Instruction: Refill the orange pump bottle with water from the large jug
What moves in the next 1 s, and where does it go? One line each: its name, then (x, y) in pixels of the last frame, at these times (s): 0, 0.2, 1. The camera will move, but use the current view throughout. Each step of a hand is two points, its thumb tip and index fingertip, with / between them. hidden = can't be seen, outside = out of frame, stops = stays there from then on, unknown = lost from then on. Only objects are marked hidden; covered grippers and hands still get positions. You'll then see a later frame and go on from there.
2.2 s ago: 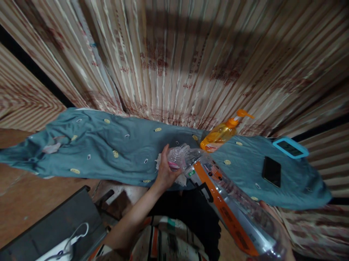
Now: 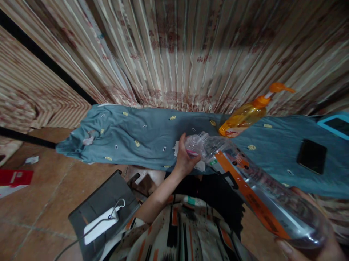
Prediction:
right hand: (242, 208)/(284, 166) (245, 213)/(280, 176) (265, 228)/(301, 190)

